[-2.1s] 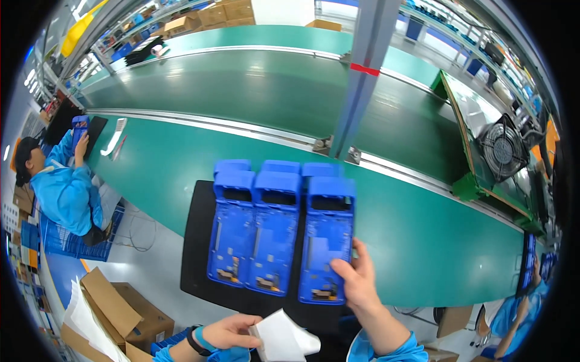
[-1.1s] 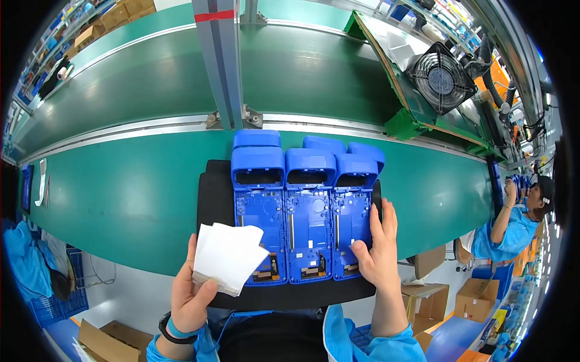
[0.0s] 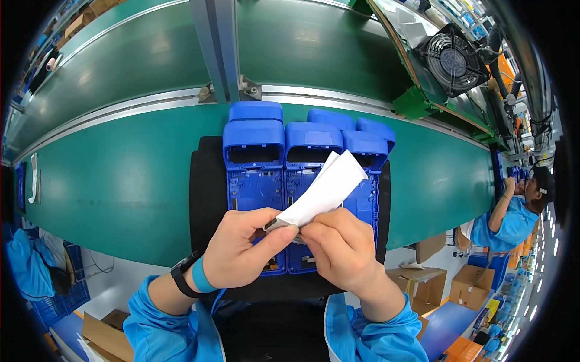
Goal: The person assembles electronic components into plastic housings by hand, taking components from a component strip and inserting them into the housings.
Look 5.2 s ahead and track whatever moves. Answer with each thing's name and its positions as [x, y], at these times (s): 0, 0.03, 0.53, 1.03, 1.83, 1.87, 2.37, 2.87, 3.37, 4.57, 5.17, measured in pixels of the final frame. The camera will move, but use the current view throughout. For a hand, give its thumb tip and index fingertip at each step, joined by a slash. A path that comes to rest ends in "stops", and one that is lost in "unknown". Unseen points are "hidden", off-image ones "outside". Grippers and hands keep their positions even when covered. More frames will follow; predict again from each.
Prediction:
white backing sheets with grey pads: [323, 192] [323, 192] [281, 139] [271, 148] [271, 152] [271, 152] [271, 157] [275, 159] [273, 160] [276, 170] [256, 156]
left hand: [292, 232]/[293, 228] [293, 231]/[293, 229] [251, 177]/[261, 174] [238, 175]/[253, 173] [236, 181]/[250, 153] [236, 181]/[251, 153] [238, 181]/[252, 152] [227, 184]/[240, 152] [226, 183]/[239, 152] [247, 196]/[258, 209] [225, 168]/[256, 178]
right hand: [305, 232]/[309, 227] [305, 232]/[309, 228] [355, 234]/[356, 232] [363, 242]/[359, 238] [363, 245]/[358, 239] [362, 245]/[358, 239] [368, 246]/[368, 240] [371, 250]/[369, 246] [371, 250]/[370, 243] [282, 209]/[280, 210] [320, 245]/[313, 240]

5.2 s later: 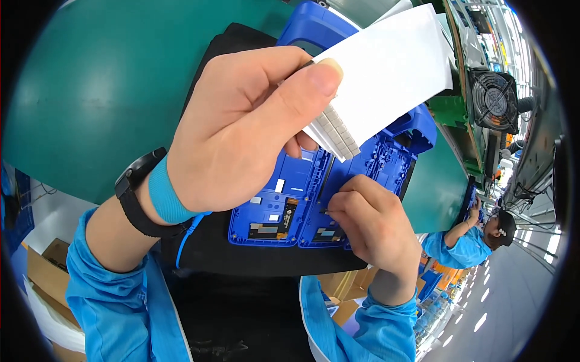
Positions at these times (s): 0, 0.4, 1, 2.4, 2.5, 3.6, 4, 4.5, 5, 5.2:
white backing sheets with grey pads: [381, 80] [383, 85] [370, 87] [364, 112] [379, 113] [347, 24] [348, 24] [342, 30] stops
left hand: [331, 67]/[336, 107] [344, 79]/[343, 114] [330, 78]/[337, 111] [327, 93]/[325, 128] [333, 106]/[332, 125] [281, 24]/[293, 71] [295, 26]/[313, 63] [311, 28]/[304, 82] [312, 31]/[310, 79] [315, 29]/[316, 74]
right hand: [338, 216]/[337, 209] [338, 215]/[338, 209] [332, 218]/[337, 212] [337, 232]/[345, 226] [338, 235]/[353, 230] [307, 211]/[314, 206] [277, 208]/[276, 203] [277, 206]/[275, 199] [279, 204]/[282, 198] [289, 208]/[290, 205]

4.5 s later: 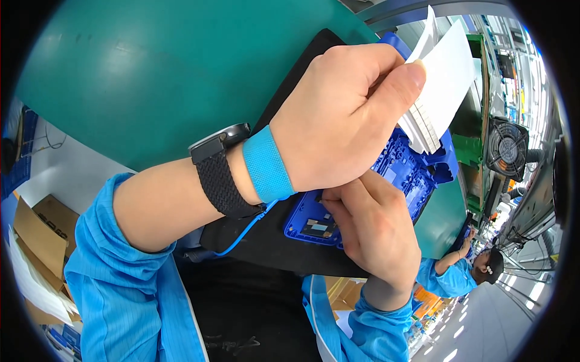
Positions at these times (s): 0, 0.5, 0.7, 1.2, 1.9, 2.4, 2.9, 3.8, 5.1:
white backing sheets with grey pads: [439, 83] [440, 84] [438, 85] [440, 92] [442, 92] [337, 59] [277, 199] [404, 278] [417, 156]
blue plastic housing: [420, 188] [420, 188] [420, 188] [420, 188] [420, 188] [420, 188] [409, 204] [474, 228] [474, 228]
blue plastic housing: [397, 169] [397, 169] [397, 169] [397, 169] [397, 169] [397, 169] [385, 181] [477, 243] [477, 243]
blue plastic housing: [313, 213] [313, 213] [313, 213] [313, 213] [313, 213] [313, 213] [362, 155] [481, 262] [481, 262]
black foam tray: [304, 199] [304, 199] [304, 199] [304, 199] [304, 199] [304, 199] [351, 198] [422, 234] [422, 234]
left hand: [424, 76]/[394, 107] [423, 77]/[398, 106] [424, 76]/[403, 103] [426, 78]/[394, 108] [427, 77]/[397, 105] [262, 42]/[287, 40] [215, 227]/[245, 159] [400, 263]/[390, 270] [391, 182]/[384, 174]
right hand: [330, 202]/[333, 196] [330, 201]/[338, 196] [339, 206]/[345, 203] [339, 216]/[345, 214] [325, 254]/[345, 217] [391, 259]/[429, 233] [390, 253]/[396, 241] [386, 260]/[393, 251] [393, 187]/[406, 183]

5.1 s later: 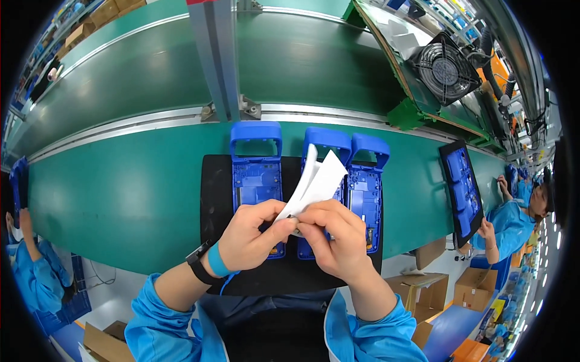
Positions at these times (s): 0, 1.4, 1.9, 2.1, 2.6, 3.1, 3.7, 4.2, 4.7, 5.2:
white backing sheets with grey pads: [314, 186] [302, 168] [303, 171] [304, 171] [305, 173] [303, 174] [302, 174] [302, 174] [302, 173] [307, 175]
left hand: [294, 224]/[295, 218] [276, 206]/[277, 191] [277, 208]/[279, 191] [275, 207]/[277, 192] [275, 209]/[279, 191] [274, 210]/[278, 190] [271, 211]/[275, 190] [272, 211]/[276, 190] [274, 211]/[277, 192] [284, 217]/[289, 207]
right hand: [302, 224]/[304, 217] [364, 222]/[365, 222] [366, 224]/[365, 223] [365, 224]/[364, 223] [366, 226]/[366, 225] [372, 228]/[371, 225] [376, 234]/[375, 232] [376, 235]/[374, 233] [353, 263]/[362, 226] [328, 222]/[328, 219]

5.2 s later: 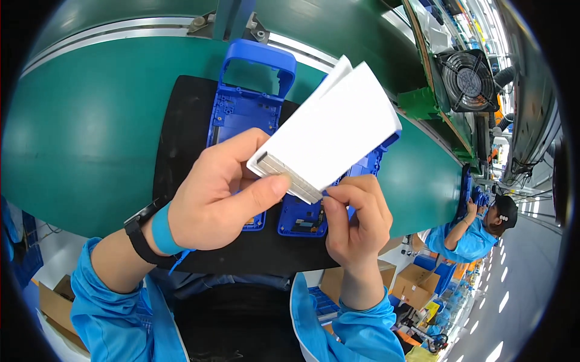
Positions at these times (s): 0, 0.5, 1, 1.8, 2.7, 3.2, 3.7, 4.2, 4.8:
white backing sheets with grey pads: [328, 131] [320, 142] [280, 84] [277, 102] [280, 103] [284, 108] [292, 106] [311, 129] [218, 69]
left hand: [286, 181]/[290, 168] [287, 185]/[289, 174] [246, 121]/[254, 105] [254, 140]/[262, 121] [258, 142]/[266, 120] [263, 145]/[271, 119] [268, 149]/[273, 130] [282, 177]/[280, 164] [207, 98]/[220, 86]
right hand: [327, 196]/[332, 193] [310, 194]/[317, 193] [315, 200]/[318, 200] [307, 205]/[307, 202] [318, 211]/[320, 210] [318, 214]/[319, 212] [319, 214]/[322, 210] [306, 180]/[312, 174] [300, 193]/[306, 194]

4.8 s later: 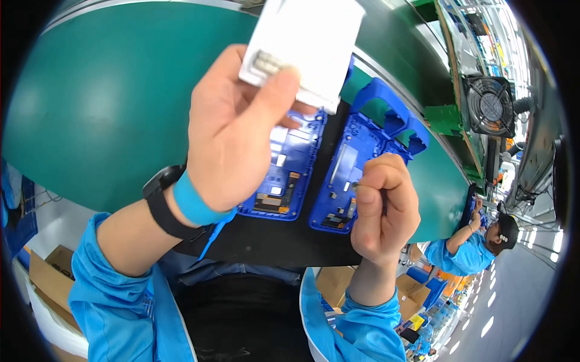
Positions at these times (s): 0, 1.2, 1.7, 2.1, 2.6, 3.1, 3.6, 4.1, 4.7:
white backing sheets with grey pads: [304, 50] [305, 41] [314, 37] [320, 39] [320, 41] [261, 27] [272, 142] [313, 183] [122, 112]
black foam tray: [306, 179] [306, 179] [306, 179] [306, 179] [306, 179] [306, 179] [305, 181] [318, 169] [386, 206]
blue plastic housing: [290, 145] [290, 145] [290, 145] [290, 145] [290, 145] [290, 145] [293, 155] [296, 153] [387, 233]
blue plastic housing: [353, 156] [353, 156] [353, 156] [353, 156] [353, 156] [353, 156] [349, 163] [343, 150] [393, 185]
blue plastic housing: [399, 152] [399, 152] [399, 152] [399, 152] [399, 152] [399, 152] [391, 172] [385, 152] [404, 147]
left hand: [292, 74]/[296, 66] [291, 59]/[295, 64] [292, 64]/[297, 61] [297, 64]/[300, 64] [298, 63]/[298, 67] [219, 70]/[230, 54] [228, 167]/[246, 138] [245, 233]/[249, 211] [85, 152]/[98, 122]
right hand: [351, 183]/[360, 184] [282, 174]/[278, 162] [295, 186]/[297, 181] [292, 190]/[296, 184] [291, 192]/[297, 181] [350, 241]/[363, 230] [206, 269]/[207, 251] [248, 203]/[214, 203] [380, 259]/[374, 251]

